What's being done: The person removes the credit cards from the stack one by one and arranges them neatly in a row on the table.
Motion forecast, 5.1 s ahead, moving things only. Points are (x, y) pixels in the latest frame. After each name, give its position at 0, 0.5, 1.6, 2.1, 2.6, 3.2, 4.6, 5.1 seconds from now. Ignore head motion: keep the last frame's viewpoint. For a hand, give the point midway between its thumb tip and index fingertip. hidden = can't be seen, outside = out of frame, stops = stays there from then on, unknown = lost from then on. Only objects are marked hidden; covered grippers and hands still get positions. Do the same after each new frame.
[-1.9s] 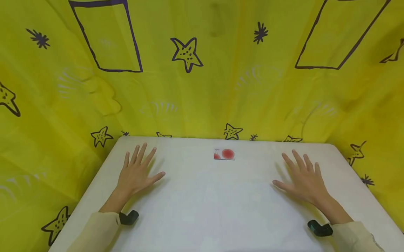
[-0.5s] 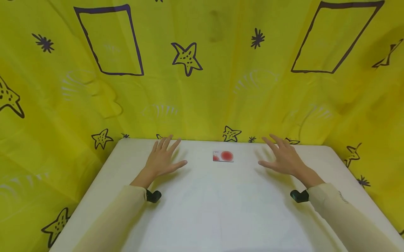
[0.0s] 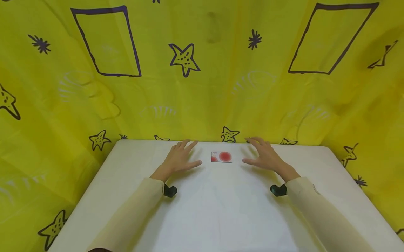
white card with red circle: (222, 157) (222, 157) (222, 157) (221, 157) (221, 157) (220, 154) (188, 163) (176, 170)
left hand: (202, 152) (213, 153) (217, 157) (217, 158) (217, 158) (215, 156) (183, 164) (170, 172)
right hand: (248, 150) (235, 154) (232, 159) (231, 159) (232, 158) (231, 157) (199, 164) (187, 172)

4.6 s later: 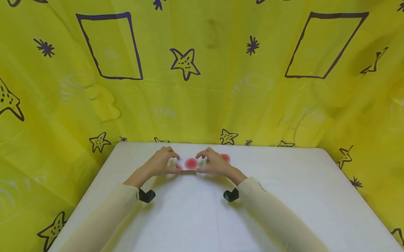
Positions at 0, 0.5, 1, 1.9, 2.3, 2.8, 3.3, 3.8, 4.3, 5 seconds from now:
white card with red circle: (187, 165) (177, 171) (169, 177) (167, 177) (168, 177) (168, 178) (170, 178) stops
left hand: (182, 166) (170, 173) (163, 178) (161, 178) (162, 178) (162, 178) (162, 177) (162, 176) (165, 170) (169, 166)
right hand: (199, 165) (187, 173) (180, 177) (177, 177) (178, 178) (177, 178) (178, 178) (178, 177) (182, 173) (194, 167)

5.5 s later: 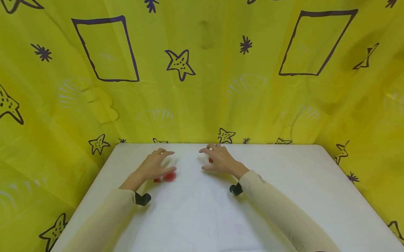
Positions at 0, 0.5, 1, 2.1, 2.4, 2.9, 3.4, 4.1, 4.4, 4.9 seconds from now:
white card with red circle: (211, 160) (211, 160) (211, 160) (219, 158) (219, 157) (220, 157) (219, 157) (218, 155) (216, 154) (214, 154)
left hand: (177, 161) (194, 159) (205, 158) (214, 158) (215, 158) (215, 158) (215, 158) (213, 156) (211, 156) (209, 156)
right hand: (204, 161) (214, 158) (223, 157) (229, 158) (229, 159) (229, 159) (229, 160) (227, 157) (225, 156) (223, 156)

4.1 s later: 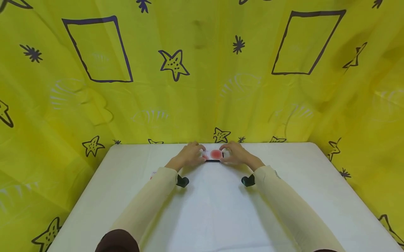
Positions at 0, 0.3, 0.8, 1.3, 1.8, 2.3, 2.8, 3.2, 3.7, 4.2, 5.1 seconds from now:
white card with red circle: (212, 155) (211, 153) (209, 153) (205, 156) (200, 158) (196, 161) (191, 167) (187, 171) (184, 173) stops
left hand: (208, 156) (207, 155) (204, 155) (201, 157) (196, 160) (191, 163) (185, 169) (182, 173) (179, 176) stops
right hand: (223, 156) (221, 155) (219, 155) (216, 157) (211, 159) (207, 162) (202, 167) (198, 172) (194, 175) stops

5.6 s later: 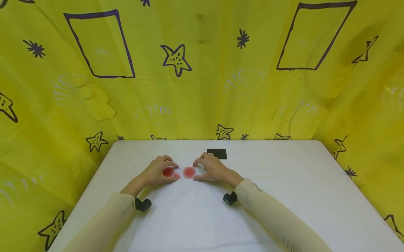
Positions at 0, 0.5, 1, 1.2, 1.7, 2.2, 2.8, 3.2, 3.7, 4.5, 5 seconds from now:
left hand: (180, 174) (181, 174) (180, 173) (179, 169) (182, 163) (187, 159) (198, 155) (206, 151) (214, 151) (213, 154) (213, 154)
right hand: (196, 174) (196, 174) (197, 172) (197, 170) (201, 164) (208, 158) (217, 154) (221, 152) (224, 150) (227, 154) (227, 155)

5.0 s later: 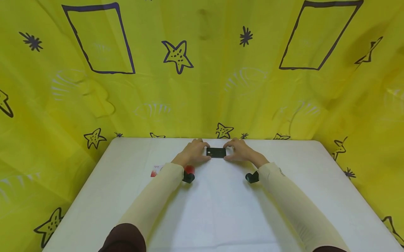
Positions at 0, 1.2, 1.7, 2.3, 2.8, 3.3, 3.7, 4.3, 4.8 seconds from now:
black card with chip: (216, 153) (216, 153) (217, 153) (216, 150) (215, 150) (214, 150) (214, 153) (214, 157) (212, 161)
left hand: (213, 153) (213, 154) (212, 154) (212, 151) (211, 151) (211, 152) (210, 155) (210, 158) (208, 162)

